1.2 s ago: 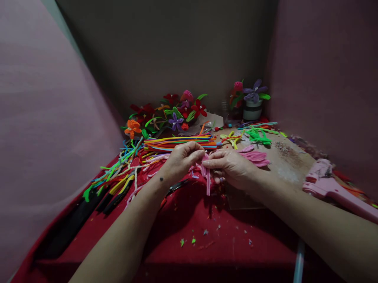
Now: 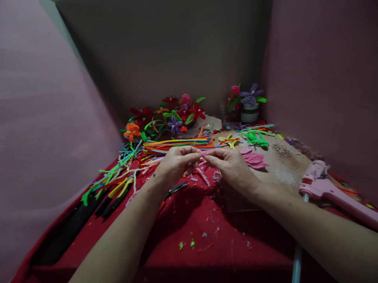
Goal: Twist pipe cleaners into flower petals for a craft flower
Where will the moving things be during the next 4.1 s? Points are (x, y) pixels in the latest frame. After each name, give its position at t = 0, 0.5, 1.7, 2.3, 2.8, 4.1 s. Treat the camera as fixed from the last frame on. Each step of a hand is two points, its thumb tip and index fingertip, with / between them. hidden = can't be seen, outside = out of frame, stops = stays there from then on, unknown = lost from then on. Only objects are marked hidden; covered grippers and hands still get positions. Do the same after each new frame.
pink pipe cleaner: (201, 155) (217, 180) (199, 138) (190, 143) (197, 144) (190, 144)
left hand: (203, 155)/(202, 159) (199, 171)/(203, 168) (201, 156)/(207, 151) (209, 155)/(209, 155) (206, 158)/(207, 159) (204, 158)/(205, 160)
right hand: (204, 157)/(201, 163) (205, 170)/(211, 170) (210, 154)/(213, 156) (208, 158)/(209, 161) (207, 162)/(210, 164) (205, 165)/(207, 166)

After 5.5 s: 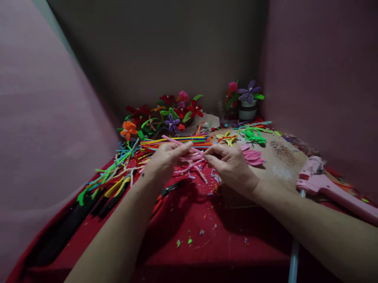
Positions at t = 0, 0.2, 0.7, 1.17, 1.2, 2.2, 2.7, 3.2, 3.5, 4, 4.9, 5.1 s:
pink pipe cleaner: (190, 153) (186, 143) (189, 146) (195, 147) (197, 148) (194, 150) (193, 153) (198, 155) (200, 160) (202, 155) (203, 159) (202, 156)
left hand: (191, 148)/(190, 152) (173, 134)/(173, 134) (198, 152)/(199, 149) (202, 154)/(201, 162) (202, 154)/(202, 161) (201, 153)/(196, 160) (202, 163)/(195, 170) (202, 164)/(194, 170) (204, 159)/(198, 165) (205, 160)/(205, 163) (201, 163)/(202, 167) (201, 161)/(202, 164)
right hand: (205, 156)/(205, 163) (205, 150)/(209, 155) (205, 156)/(208, 156) (204, 158)/(208, 165) (205, 157)/(208, 165) (199, 157)/(201, 161) (201, 157)/(195, 158) (203, 159)/(200, 164) (201, 163)/(205, 166) (203, 159)/(207, 163) (204, 164)/(204, 166) (201, 159)/(204, 163)

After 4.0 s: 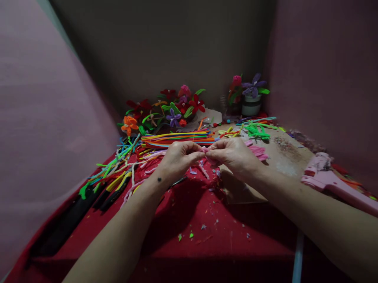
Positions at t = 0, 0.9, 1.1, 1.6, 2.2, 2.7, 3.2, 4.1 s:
left hand: (208, 155)/(207, 158) (203, 158)/(204, 162) (204, 156)/(205, 160) (206, 157)/(209, 158) (208, 160)/(204, 167) (206, 144)/(202, 150) (215, 158)/(211, 165) (221, 158)/(215, 152)
right hand: (206, 154)/(210, 158) (207, 159)/(207, 161) (204, 154)/(207, 158) (207, 150)/(210, 155) (211, 149)/(212, 151) (211, 150)/(213, 154) (212, 148)/(214, 150) (209, 146)/(212, 148)

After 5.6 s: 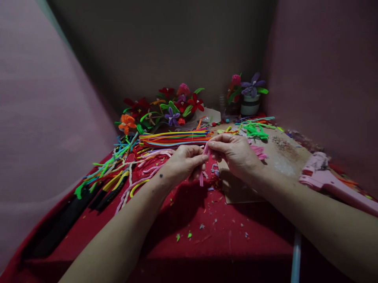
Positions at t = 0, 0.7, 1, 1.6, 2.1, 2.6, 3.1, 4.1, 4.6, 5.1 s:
pink pipe cleaner: (204, 155) (201, 142) (202, 143) (203, 146) (206, 146) (206, 157) (208, 155) (211, 147) stops
left hand: (212, 158)/(208, 164) (201, 151)/(197, 158) (203, 152)/(200, 157) (205, 153)/(207, 152) (205, 158)/(210, 159) (205, 157)/(204, 163) (209, 161)/(207, 164) (206, 159)/(210, 158) (208, 157)/(210, 156) (210, 157)/(210, 157)
right hand: (209, 144)/(210, 147) (207, 141)/(213, 143) (205, 146)/(210, 148) (204, 151)/(207, 158) (202, 148)/(202, 151) (205, 145)/(208, 153) (205, 147)/(209, 153) (207, 147)/(210, 148) (209, 145)/(211, 147) (208, 144)/(211, 146)

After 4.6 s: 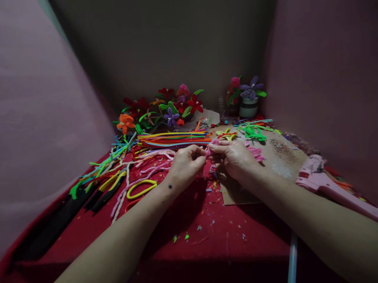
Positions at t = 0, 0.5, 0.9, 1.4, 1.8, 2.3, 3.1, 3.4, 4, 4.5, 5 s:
left hand: (206, 158)/(208, 157) (208, 158)/(209, 158) (198, 155)/(199, 155) (208, 160)/(208, 162) (210, 152)/(208, 157) (212, 155)/(209, 161) (207, 151)/(205, 156) (210, 152)/(208, 157) (210, 153)/(207, 156) (210, 154)/(209, 157) (212, 155)/(210, 157)

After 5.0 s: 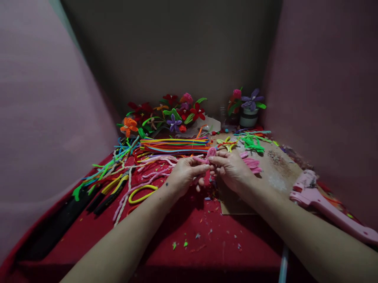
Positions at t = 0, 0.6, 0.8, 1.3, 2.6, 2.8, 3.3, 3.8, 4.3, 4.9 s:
left hand: (212, 166)/(211, 167) (209, 162)/(201, 160) (208, 166)/(206, 164) (193, 163)/(202, 164) (205, 162)/(205, 170) (207, 162)/(208, 169) (210, 165)/(206, 169) (206, 165)/(203, 169) (205, 166)/(203, 167) (208, 163)/(206, 171)

